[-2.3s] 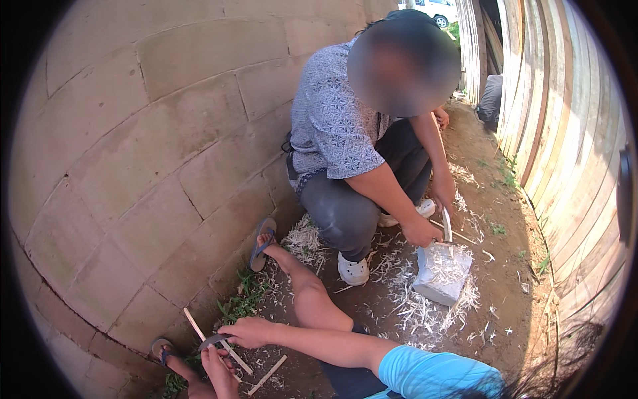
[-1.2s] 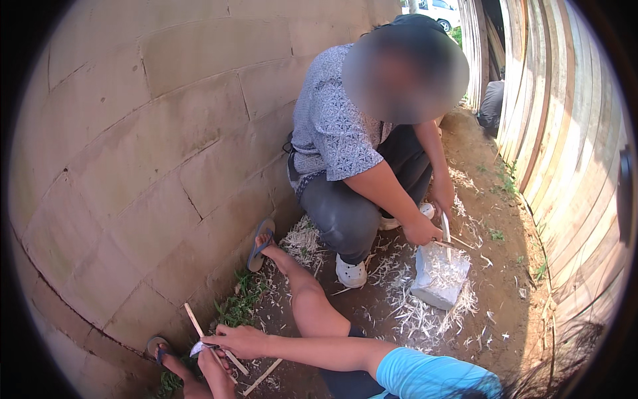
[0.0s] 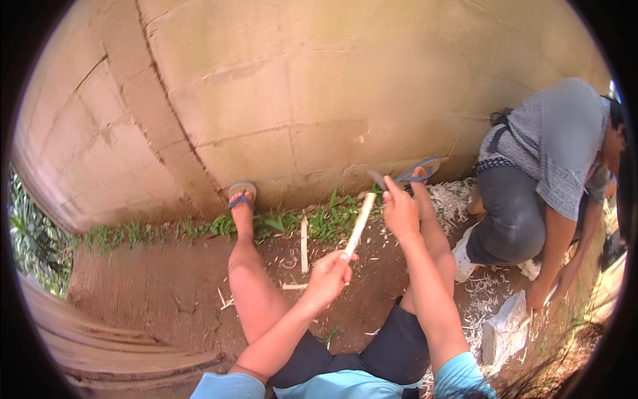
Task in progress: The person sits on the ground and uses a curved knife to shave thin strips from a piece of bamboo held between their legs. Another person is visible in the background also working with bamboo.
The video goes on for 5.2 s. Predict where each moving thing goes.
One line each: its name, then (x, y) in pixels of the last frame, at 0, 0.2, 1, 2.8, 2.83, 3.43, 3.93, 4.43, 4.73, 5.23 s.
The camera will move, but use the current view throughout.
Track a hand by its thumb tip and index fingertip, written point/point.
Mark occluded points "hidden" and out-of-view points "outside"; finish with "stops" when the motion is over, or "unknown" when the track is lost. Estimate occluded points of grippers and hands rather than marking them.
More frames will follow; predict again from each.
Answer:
thin bamboo strip: (355, 238) (295, 237) (300, 230) (291, 235) (290, 234) (300, 237) (318, 235) (307, 229) (277, 231) (266, 230)
curved knife: (383, 185) (358, 213) (373, 241) (346, 231) (348, 229) (415, 222) (378, 228) (349, 243) (349, 248) (426, 204)
straight knife with wooden handle: (540, 314) (540, 314) (540, 314) (540, 314) (540, 314) (540, 314) (540, 314) (345, 240) (320, 241) (329, 237)
left hand: (337, 254)/(348, 256) (292, 237)/(301, 237) (305, 232)/(308, 236) (288, 233)/(299, 235) (286, 232)/(298, 234) (300, 236)/(305, 238) (330, 255)/(321, 233) (318, 251)/(299, 223) (285, 234)/(280, 226) (270, 227)/(269, 227)
right hand: (381, 195)/(380, 180) (355, 221)/(356, 207) (345, 234)/(350, 212) (344, 242)/(345, 220) (347, 241)/(348, 218) (399, 211)/(403, 203) (369, 231)/(374, 223) (349, 252)/(353, 236) (348, 256)/(349, 226) (396, 207)/(417, 182)

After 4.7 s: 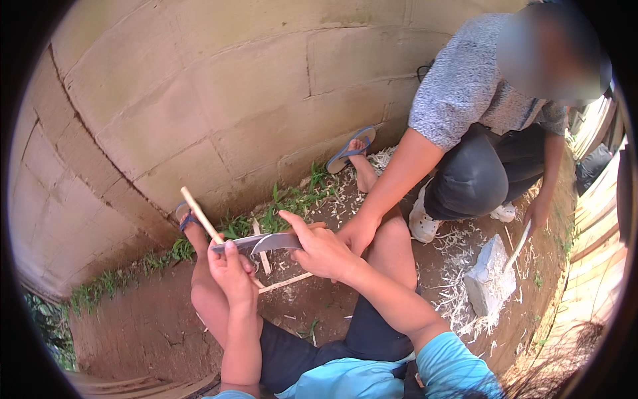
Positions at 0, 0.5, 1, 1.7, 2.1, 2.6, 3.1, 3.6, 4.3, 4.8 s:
thin bamboo strip: (220, 241) (213, 243) (215, 239) (254, 236) (262, 238) (251, 240) (266, 239) (264, 236) (251, 243) (260, 238)
curved knife: (288, 241) (387, 181) (518, 272) stops
straight knife with wooden handle: (267, 239) (258, 232) (256, 235) (273, 231) (275, 231) (264, 239) (279, 215) (280, 217) (264, 233) (269, 212)
left hand: (227, 242)/(223, 236) (215, 238)/(216, 239) (217, 236)/(218, 235) (252, 241)/(260, 233) (260, 243)/(270, 239) (249, 243)/(260, 245) (263, 243)/(272, 236) (263, 243)/(274, 240) (249, 250)/(260, 245) (259, 242)/(269, 237)
right hand: (294, 249)/(286, 219) (330, 188)/(345, 157) (272, 245)/(268, 215) (281, 240)/(291, 237) (281, 241)/(288, 237) (275, 246)/(267, 232) (286, 228)/(278, 213) (287, 223)/(280, 215) (271, 234)/(260, 229) (274, 219)/(267, 208)

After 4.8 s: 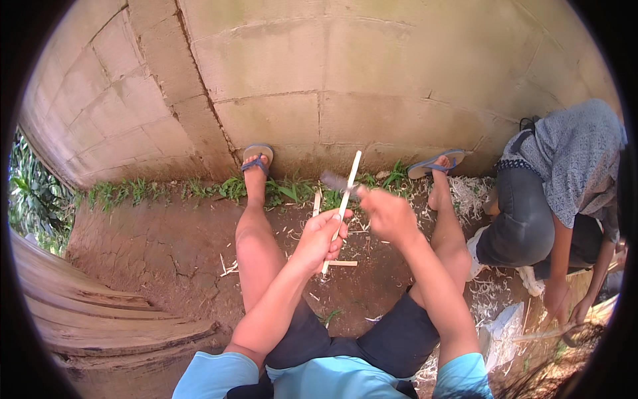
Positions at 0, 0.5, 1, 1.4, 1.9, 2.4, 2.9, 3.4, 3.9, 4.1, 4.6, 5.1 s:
thin bamboo strip: (341, 213) (348, 216) (351, 216) (349, 219) (347, 216) (354, 212) (350, 216) (355, 221) (352, 221) (351, 220) (356, 224) (350, 223)
straight knife with wooden handle: (354, 191) (370, 184) (375, 181) (359, 209) (355, 210) (367, 203) (370, 211) (374, 200) (390, 188) (374, 199) stops
left hand: (339, 216)/(350, 216) (344, 223)/(355, 221) (348, 218)/(361, 219) (347, 220)/(359, 222) (340, 219)/(356, 219) (341, 218)/(359, 215) (341, 223)/(350, 237) (348, 226)/(349, 240) (343, 218)/(345, 237) (341, 218)/(345, 242) (350, 218)/(348, 247) (344, 218)/(341, 246)
right hand: (364, 201)/(361, 187) (373, 195)/(372, 182) (378, 197)/(373, 186) (370, 215)/(363, 205) (365, 218)/(358, 207) (378, 207)/(377, 192) (377, 226)/(375, 213) (379, 212)/(379, 202) (390, 196)/(391, 188) (377, 209)/(379, 197) (377, 211)/(378, 201) (377, 215)/(378, 203)

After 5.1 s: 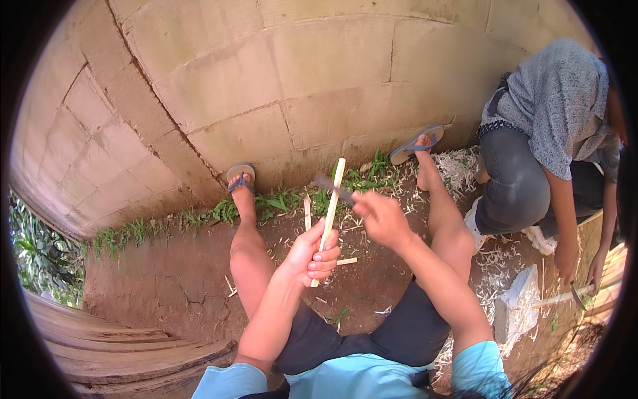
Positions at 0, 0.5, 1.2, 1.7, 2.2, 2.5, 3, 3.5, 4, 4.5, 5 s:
thin bamboo strip: (329, 222) (331, 222) (323, 225) (322, 225) (316, 218) (313, 212) (332, 206) (331, 205) (348, 209) (339, 205) (339, 214)
straight knife with wooden handle: (350, 198) (355, 186) (355, 193) (338, 210) (338, 213) (335, 220) (353, 195) (336, 217) (365, 196) (352, 217) (351, 213)
left hand: (323, 219)/(324, 246) (325, 220)/(329, 248) (327, 230)/(335, 236) (324, 229)/(330, 234) (321, 225)/(327, 228) (317, 220)/(321, 220) (328, 225)/(331, 212) (328, 223)/(334, 233) (345, 231)/(344, 213) (335, 230)/(340, 220) (334, 230)/(341, 218)
right hand: (355, 209)/(354, 197) (359, 200)/(359, 192) (356, 201)/(356, 189) (342, 218)/(342, 207) (343, 220)/(340, 201) (339, 230)/(335, 202) (358, 207)/(356, 194) (347, 223)/(344, 214) (364, 206)/(370, 203) (351, 221)/(366, 219) (350, 217)/(365, 219)

